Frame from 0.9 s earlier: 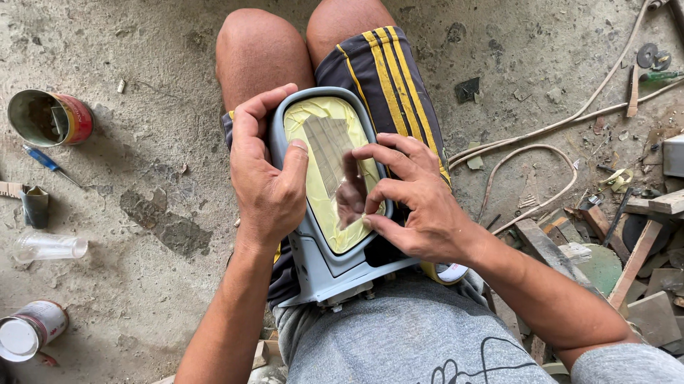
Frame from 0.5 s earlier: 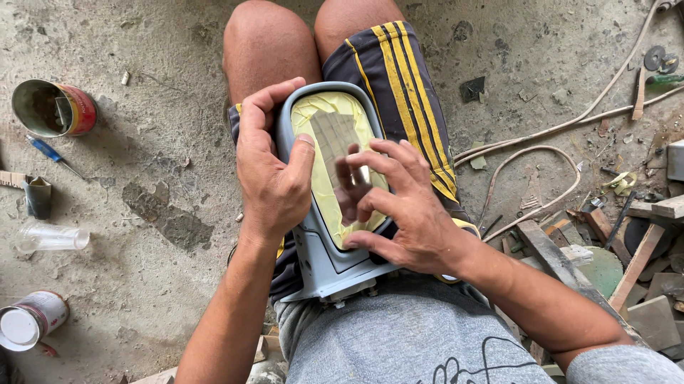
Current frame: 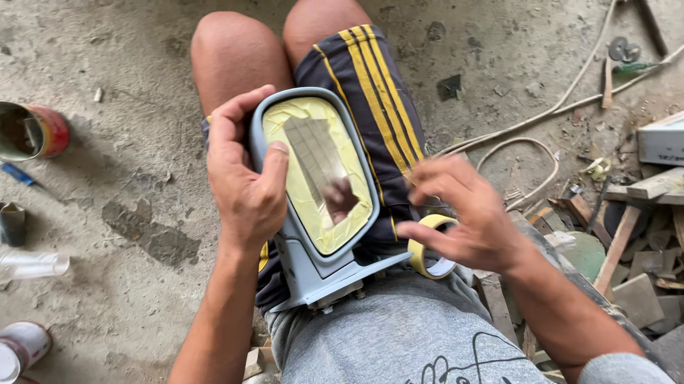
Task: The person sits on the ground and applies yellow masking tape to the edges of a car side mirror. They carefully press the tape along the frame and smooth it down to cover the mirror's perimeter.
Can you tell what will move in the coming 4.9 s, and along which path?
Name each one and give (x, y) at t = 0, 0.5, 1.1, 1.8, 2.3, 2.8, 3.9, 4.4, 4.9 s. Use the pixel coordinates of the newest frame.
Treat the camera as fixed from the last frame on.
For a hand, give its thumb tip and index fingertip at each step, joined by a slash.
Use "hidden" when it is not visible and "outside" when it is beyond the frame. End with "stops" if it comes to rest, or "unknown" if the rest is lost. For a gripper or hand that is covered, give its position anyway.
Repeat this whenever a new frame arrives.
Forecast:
gray car side mirror: (318, 181) (328, 181) (328, 181) (328, 181) (328, 181) (328, 181) (331, 171) (325, 169) (321, 171)
yellow masking tape roll: (432, 246) (458, 232) (422, 213) (425, 247) (429, 232) (432, 224) (442, 224) hidden hidden
left hand: (274, 142)/(262, 95) (434, 260)/(416, 201) (392, 207)/(392, 204) (338, 97)/(340, 103) (325, 104)/(328, 90) (337, 111)/(311, 91) (360, 211)/(367, 178) (359, 204)/(358, 207) (363, 206)/(362, 205)
right hand: (397, 235)/(414, 205) (459, 256)/(452, 257) (393, 232)/(380, 179) (391, 208)/(370, 163) (383, 205)/(344, 167) (376, 205)/(331, 191) (401, 215)/(363, 194) (377, 207)/(377, 201) (378, 207)/(378, 203)

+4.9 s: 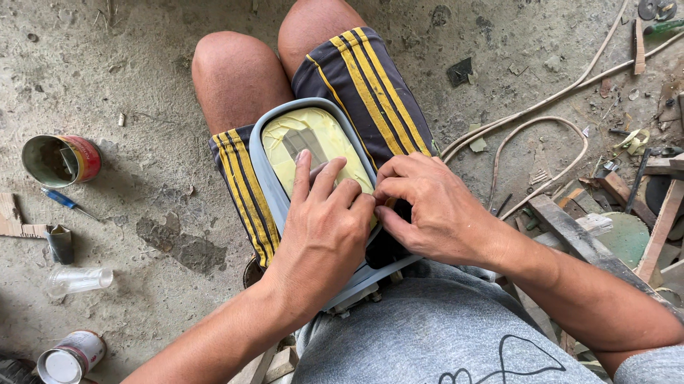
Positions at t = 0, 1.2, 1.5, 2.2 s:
gray car side mirror: (314, 181) (325, 174) (326, 175) (333, 189)
left hand: (362, 211)/(362, 210) (377, 232)/(372, 191) (379, 244)/(374, 198) (354, 178)/(338, 121)
right hand: (377, 210)/(377, 207) (406, 160)/(406, 166) (407, 159)/(405, 166) (413, 158)/(408, 165)

